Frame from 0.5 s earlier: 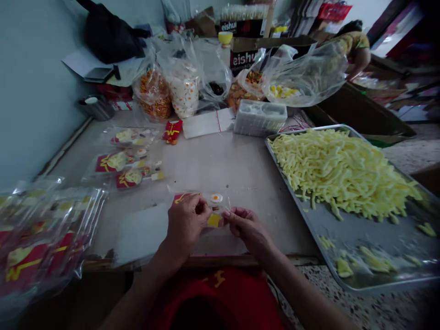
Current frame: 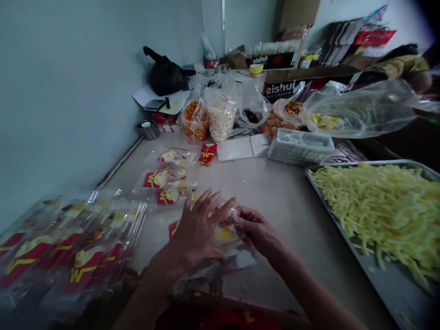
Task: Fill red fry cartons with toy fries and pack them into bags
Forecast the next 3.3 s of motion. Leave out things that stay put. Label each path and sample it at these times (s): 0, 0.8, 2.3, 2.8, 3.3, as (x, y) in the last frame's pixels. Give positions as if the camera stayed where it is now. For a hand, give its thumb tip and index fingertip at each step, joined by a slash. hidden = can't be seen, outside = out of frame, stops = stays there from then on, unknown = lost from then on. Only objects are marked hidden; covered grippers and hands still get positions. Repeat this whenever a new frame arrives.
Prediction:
clear bag packed with red fry carton and toy food: (203, 234) hidden (159, 203) stops
stack of empty clear plastic bags: (210, 267) (203, 252) (234, 236) (247, 240) (270, 219)
left hand: (227, 254)/(233, 203) (198, 216)/(196, 198) unknown
right hand: (233, 218)/(235, 225) (226, 246)/(231, 219) (237, 264)/(232, 260) (282, 243)/(280, 225) (278, 232)/(285, 208)

